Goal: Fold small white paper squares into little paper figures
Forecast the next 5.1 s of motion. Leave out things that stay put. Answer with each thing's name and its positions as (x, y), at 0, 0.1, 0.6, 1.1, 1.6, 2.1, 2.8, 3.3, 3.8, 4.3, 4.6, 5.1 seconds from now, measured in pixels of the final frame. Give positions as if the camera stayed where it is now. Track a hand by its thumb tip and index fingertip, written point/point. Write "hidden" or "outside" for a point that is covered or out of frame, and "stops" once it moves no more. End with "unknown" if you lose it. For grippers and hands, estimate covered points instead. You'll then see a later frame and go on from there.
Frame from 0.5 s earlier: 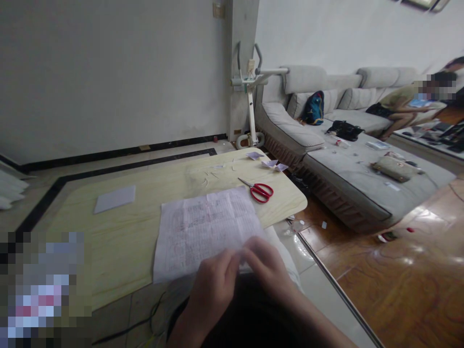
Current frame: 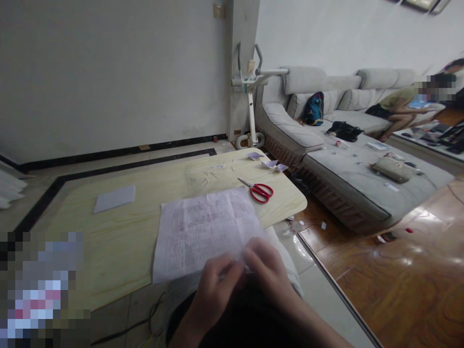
left hand: (241, 260)/(237, 283) (238, 261)/(237, 277) (235, 258)/(230, 281) (237, 252)/(231, 283) (235, 253)/(233, 285) (233, 250)/(232, 283) (237, 258)/(233, 279) (235, 261)/(229, 286) (234, 256)/(233, 279) (235, 256)/(237, 259) (235, 257)/(237, 266) (230, 248)/(234, 250)
right hand: (244, 248)/(249, 262) (242, 249)/(246, 262) (243, 257)/(245, 275) (244, 259)/(248, 276) (244, 257)/(248, 273) (241, 255)/(245, 272) (240, 257)/(245, 272) (238, 258)/(250, 276) (239, 254)/(245, 273) (242, 254)/(244, 263) (241, 257)/(240, 261) (244, 246)/(246, 253)

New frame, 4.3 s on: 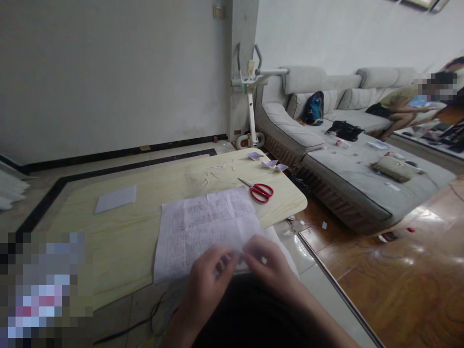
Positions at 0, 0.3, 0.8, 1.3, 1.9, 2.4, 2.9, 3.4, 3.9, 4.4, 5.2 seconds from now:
small folded white paper: (240, 258) (239, 260) (238, 250) (237, 248) (238, 250) (234, 253) (239, 255) (239, 263) (242, 266) (242, 266) (241, 261)
left hand: (236, 256)/(238, 259) (236, 257)/(238, 266) (231, 248)/(235, 250) (227, 245)/(231, 245) (227, 246)/(230, 247) (225, 248)/(228, 249) (237, 254)/(239, 255) (234, 265)/(238, 262) (239, 266)/(245, 268) (240, 266)/(247, 269) (236, 257)/(236, 264)
right hand: (243, 254)/(245, 262) (242, 257)/(241, 261) (245, 245)/(246, 253) (242, 249)/(244, 252) (238, 255)/(237, 247) (242, 259)/(240, 260) (247, 256)/(250, 256) (250, 261)/(247, 262) (249, 266)/(244, 271) (252, 267)/(244, 272) (241, 264)/(245, 273)

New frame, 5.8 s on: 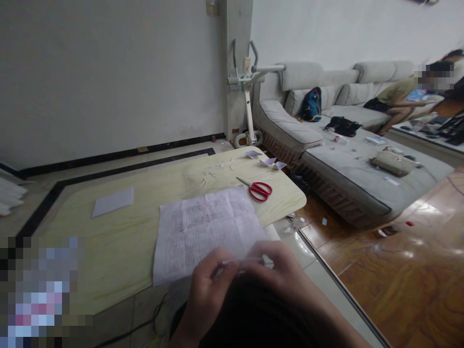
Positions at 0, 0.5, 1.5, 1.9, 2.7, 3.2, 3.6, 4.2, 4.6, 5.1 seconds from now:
small folded white paper: (241, 262) (239, 263) (240, 262) (237, 258) (237, 260) (241, 261) (239, 258) (242, 258) (233, 255) (235, 253)
left hand: (236, 259)/(237, 277) (233, 258)/(234, 279) (233, 254)/(236, 267) (234, 254)/(236, 268) (229, 252)/(235, 258) (235, 256)/(238, 256) (234, 260)/(239, 270) (233, 259)/(237, 261) (232, 254)/(231, 246) (231, 248)/(237, 251)
right hand: (243, 265)/(246, 273) (242, 261)/(244, 272) (242, 256)/(241, 270) (240, 256)/(240, 257) (244, 256)/(244, 261) (242, 256)/(245, 263) (241, 258)/(243, 263) (244, 260)/(243, 261) (240, 259)/(238, 257) (240, 256)/(235, 257)

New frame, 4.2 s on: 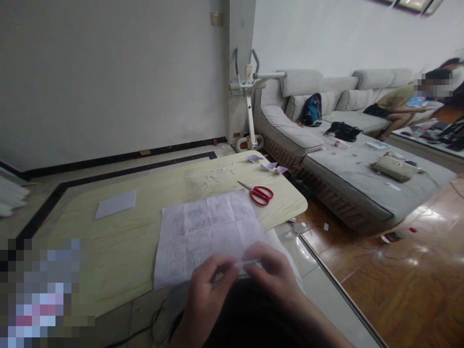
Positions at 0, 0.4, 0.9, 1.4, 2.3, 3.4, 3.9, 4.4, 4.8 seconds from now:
small folded white paper: (244, 263) (235, 260) (236, 258) (237, 252) (239, 255) (241, 255) (235, 250) (228, 245) (222, 241)
folded white paper figure: (281, 169) (281, 169) (281, 169) (281, 169) (281, 169) (281, 169) (281, 169) (280, 174) (264, 196)
left hand: (235, 264)/(238, 266) (233, 258)/(232, 250) (232, 253)/(239, 256) (236, 257)/(239, 255) (236, 257)/(239, 256) (240, 260)/(235, 255) unknown
right hand: (246, 265)/(244, 266) (242, 264)/(239, 262) (242, 261)/(237, 262) (243, 263)/(239, 263) (245, 262)/(238, 257) (256, 252)/(249, 242) (281, 160)/(282, 158) (280, 168)/(280, 166) (266, 195)/(262, 192)

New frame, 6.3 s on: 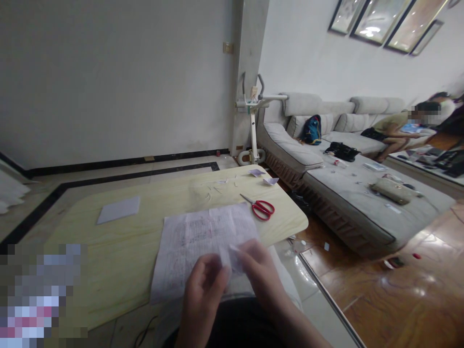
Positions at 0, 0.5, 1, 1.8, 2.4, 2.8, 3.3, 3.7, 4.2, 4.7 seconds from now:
folded white paper figure: (236, 255) (231, 258) (231, 262) (235, 266) (236, 264) (236, 262) (238, 256) (237, 253) stops
left hand: (231, 262)/(225, 261) (226, 259)/(224, 258) (223, 256)/(225, 258) (226, 263)/(229, 268) (225, 263)/(227, 261) (228, 267)/(228, 264) (231, 267)/(223, 266) (230, 265)/(229, 275) (229, 265)/(227, 282) (234, 265)/(232, 282)
right hand: (236, 251)/(242, 259) (231, 261)/(234, 259) (227, 263)/(229, 260) (236, 264)/(232, 260) (238, 271)/(225, 255) (239, 271)/(228, 251) (241, 262)/(230, 244) (242, 264)/(234, 247) (242, 258)/(240, 255) (244, 259)/(240, 257)

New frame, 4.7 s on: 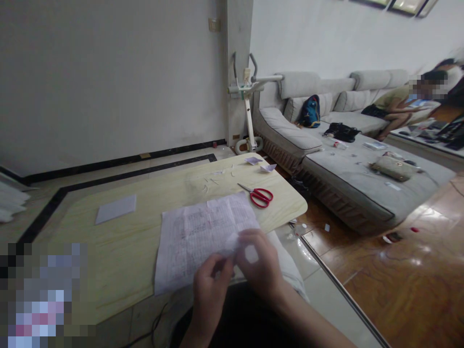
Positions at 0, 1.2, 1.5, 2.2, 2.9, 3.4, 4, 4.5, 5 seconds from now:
left hand: (233, 253)/(233, 269) (228, 259)/(231, 267) (227, 260)/(230, 267) (227, 256)/(230, 266) (228, 254)/(223, 256) (228, 254)/(221, 248) (224, 254)/(223, 248) (223, 257)/(223, 249) (223, 255)/(224, 262)
right hand: (242, 247)/(239, 245) (241, 249)/(240, 250) (241, 249)/(241, 251) (238, 248)/(235, 246) (237, 253)/(235, 248) (238, 256)/(234, 251) (237, 256)/(238, 252) (240, 252)/(238, 251) (239, 256)/(233, 252)

